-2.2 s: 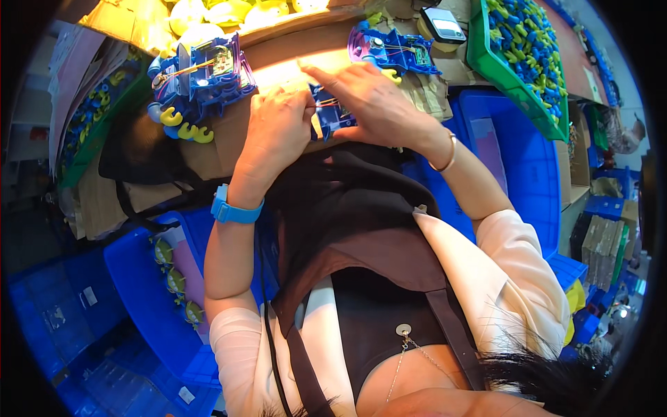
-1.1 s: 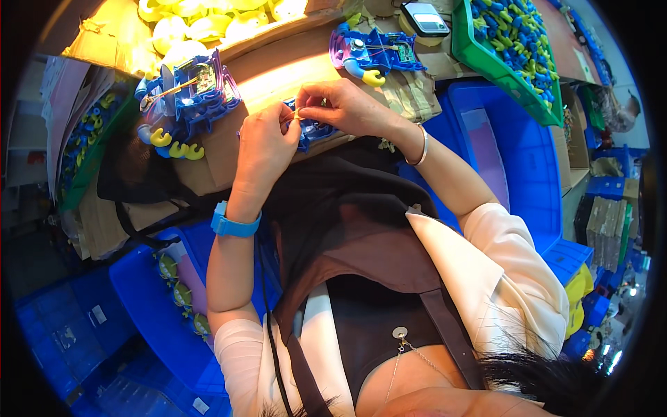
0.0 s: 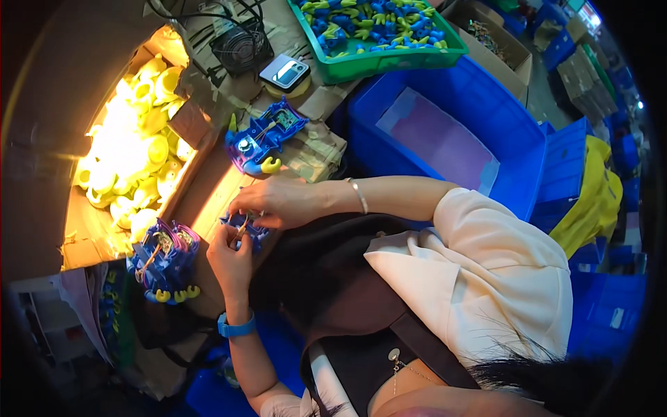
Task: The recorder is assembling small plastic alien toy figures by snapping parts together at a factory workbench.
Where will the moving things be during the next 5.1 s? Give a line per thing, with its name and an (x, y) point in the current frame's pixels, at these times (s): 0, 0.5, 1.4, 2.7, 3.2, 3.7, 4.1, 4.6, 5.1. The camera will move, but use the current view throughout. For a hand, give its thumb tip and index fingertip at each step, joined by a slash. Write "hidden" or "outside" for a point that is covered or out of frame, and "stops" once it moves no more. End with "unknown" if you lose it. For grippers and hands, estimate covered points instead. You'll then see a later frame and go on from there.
blue toy arm with green hand: hidden hidden (268, 123) hidden hidden hidden hidden hidden (214, 224)
blue toy arm with green hand: hidden hidden hidden (183, 317) (234, 269) stops
left hand: (247, 231)/(241, 236) (246, 221)/(246, 226) (123, 289)/(121, 291) (175, 319)/(175, 307) (226, 264)/(223, 263) (227, 266)/(225, 267) stops
right hand: (257, 220)/(237, 208) (343, 25)/(348, 23) (260, 137)/(248, 126) (210, 210)/(211, 208) (208, 222)/(212, 209) (211, 227)/(211, 218) (212, 230)/(212, 222) (210, 233)/(212, 222) (210, 236)/(210, 223)

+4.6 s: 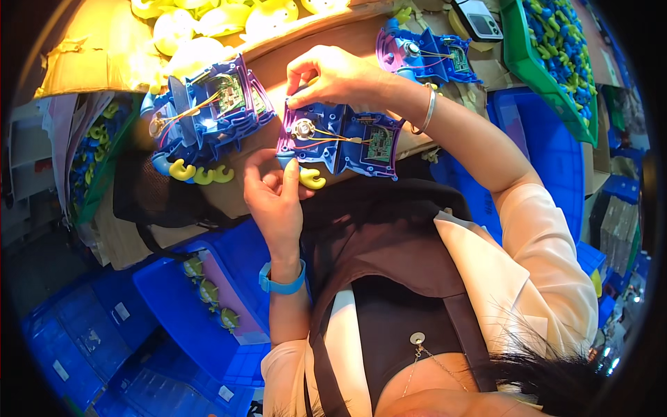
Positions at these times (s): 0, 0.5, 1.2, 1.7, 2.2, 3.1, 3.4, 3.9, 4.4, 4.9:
blue toy body shell with wiring: (340, 141) (335, 141) (324, 129) (330, 129) stops
blue toy arm with green hand: (302, 174) (296, 173) (309, 171) (316, 175) stops
green three-eyed alien head: hidden hidden hidden hidden hidden (186, 168) (230, 216) (253, 218) (269, 223) (271, 220)
left hand: (295, 161)/(277, 151) (289, 163)/(275, 151) (301, 162)/(285, 151) outside outside (177, 208)/(173, 202) (229, 256)/(228, 249) (252, 255)/(249, 247) (267, 256)/(261, 248) (269, 253)/(263, 243)
right hand: (292, 106)/(299, 94) (289, 110)/(294, 95) (346, 168)/(312, 111) outside outside outside outside outside (190, 2)/outside (199, 10)/(203, 2)

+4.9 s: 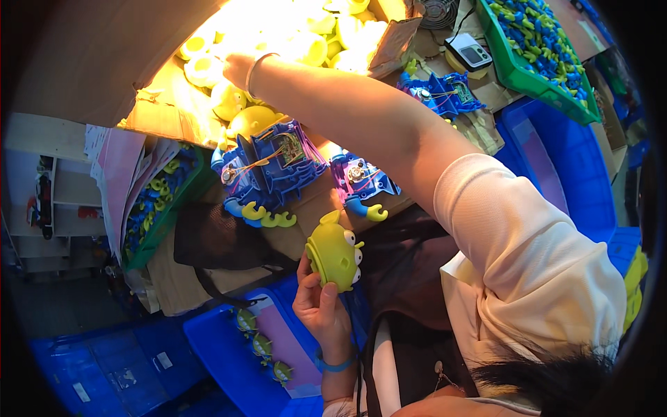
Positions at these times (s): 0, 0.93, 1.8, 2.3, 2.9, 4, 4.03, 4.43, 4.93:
green three-eyed alien head: (333, 253) (340, 248) (357, 177) (455, 190) (465, 186) (385, 201) (385, 203) (378, 225) (366, 251)
left hand: (333, 282)/(327, 274) (339, 274)/(332, 263) (380, 219)/(319, 177) (197, 48)/(190, 49) (185, 39)/(183, 37) (329, 198)/(358, 172) (332, 204)/(360, 177) (349, 236)/(348, 200) (318, 269)/(327, 223)
right hand: (248, 82)/(249, 75) (219, 58)/(230, 60) (372, 162)/(336, 157) (472, 178)/(437, 156) (480, 176)/(448, 159) (396, 155)/(367, 173) (395, 156)/(365, 175) (394, 181)/(371, 183) (376, 278)/(385, 205)

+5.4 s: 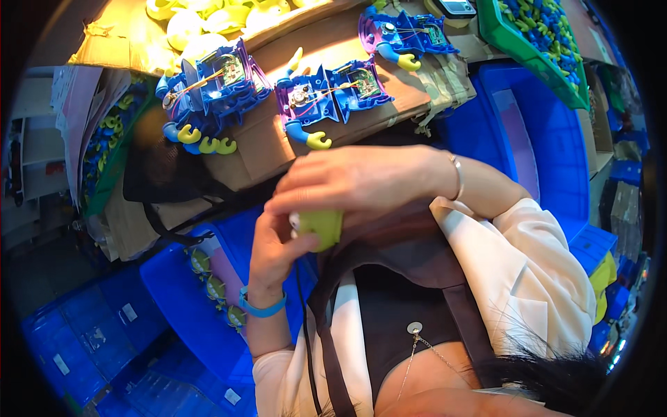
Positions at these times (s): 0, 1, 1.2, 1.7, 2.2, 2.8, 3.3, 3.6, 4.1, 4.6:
blue toy body shell with wiring: (330, 95) (332, 116) (334, 114) (333, 114) (333, 114) (331, 113) (342, 105) (347, 98) (344, 101) (335, 99)
blue toy arm with green hand: (291, 67) (290, 93) stops
blue toy arm with green hand: (307, 137) (327, 163) (328, 162) (327, 163) (328, 162) (330, 161) (327, 162) (346, 161) hidden hidden
green three-eyed alien head: (318, 224) (271, 144) (271, 145) (266, 153) (273, 146) (274, 147) (280, 137) (273, 142) (278, 143) (278, 145)
left hand: (309, 234)/(303, 185) (260, 141)/(262, 130) (259, 145)/(263, 132) (267, 156)/(254, 152) (274, 140)/(249, 127) (285, 144)/(249, 129) (292, 142)/(252, 123) (335, 118)/(330, 108) (343, 119)/(340, 97) (344, 133)/(343, 101)
right hand: (329, 215)/(278, 197) (333, 145)/(309, 98) (332, 145)/(309, 99) (331, 145)/(309, 99) (333, 144)/(309, 99) (333, 146)/(308, 98) (379, 118)/(345, 75) (379, 109)/(343, 66) (380, 112)/(327, 65) (367, 121)/(313, 59)

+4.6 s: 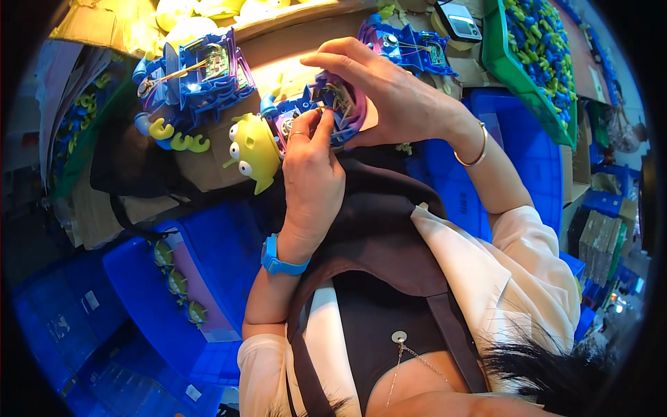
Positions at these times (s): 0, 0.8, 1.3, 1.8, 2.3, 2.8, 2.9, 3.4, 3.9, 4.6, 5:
blue toy body shell with wiring: (323, 111) (299, 130) (300, 133) (306, 137) (343, 185) (339, 190) (340, 193) (333, 174) (337, 160) (340, 225) (331, 179)
blue toy arm with green hand: (272, 98) hidden hidden (275, 99) (327, 175) (313, 200) (313, 203) (315, 155) (358, 111) hidden hidden
blue toy arm with green hand: hidden (312, 169) (313, 168) (322, 164) hidden hidden hidden hidden (312, 214) (305, 178) (301, 156)
green three-eyed alien head: (254, 151) (256, 150) (259, 150) (257, 156) (289, 218) (285, 230) (287, 233) (278, 195) (285, 133) (357, 185) (388, 132)
left hand: (324, 144)/(329, 110) (246, 149)/(239, 135) (251, 140)/(247, 130) (302, 162)/(268, 130) (339, 221)/(301, 179) (343, 225)/(296, 184) (344, 225)/(300, 190) (327, 211)/(291, 159) (291, 188)/(296, 155) (365, 237)/(337, 187) (332, 222)/(224, 156)
right hand: (352, 135)/(306, 63) (317, 153)/(270, 101) (319, 151)/(267, 106) (320, 171)/(297, 124) (338, 234)/(345, 140) (336, 251)/(342, 148) (334, 251)/(346, 156) (331, 211)/(342, 140) (365, 133)/(328, 132) (369, 234)/(350, 171) (362, 207)/(346, 130)

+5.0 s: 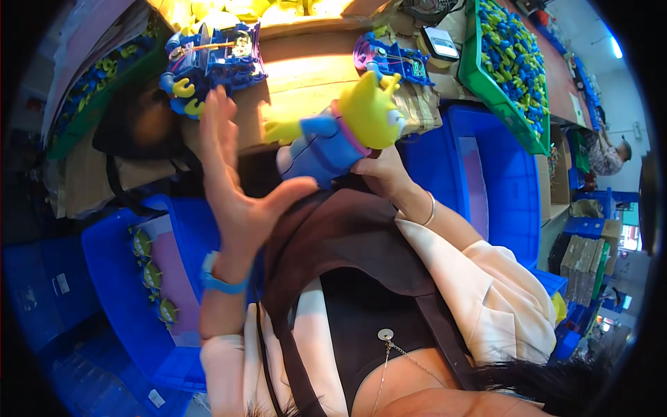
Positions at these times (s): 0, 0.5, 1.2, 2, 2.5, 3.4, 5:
blue toy body shell with wiring: (321, 151) (274, 171) (264, 184) (283, 137) (287, 121) (282, 159) (314, 150)
blue toy arm with green hand: hidden hidden hidden (243, 176) (249, 147) (233, 143) (305, 103)
blue toy arm with green hand: (297, 128) (271, 149) (276, 165) (328, 116) (324, 142) (318, 190) (321, 188)
green three-eyed alien head: (372, 113) (335, 158) (311, 186) (312, 189) (313, 181) (259, 209) (271, 155)
left hand: (321, 173)/(244, 94) (233, 196)/(247, 142) (224, 199)/(240, 147) (290, 167)/(274, 147) (297, 163)/(260, 132) (265, 207)/(255, 181) (289, 146)/(268, 122)
right hand: (347, 173)/(337, 114) (345, 207)/(363, 101) (293, 203)/(286, 145) (309, 169)/(297, 151) (330, 134)/(295, 141) (269, 134)/(267, 130) (331, 107)/(324, 117)

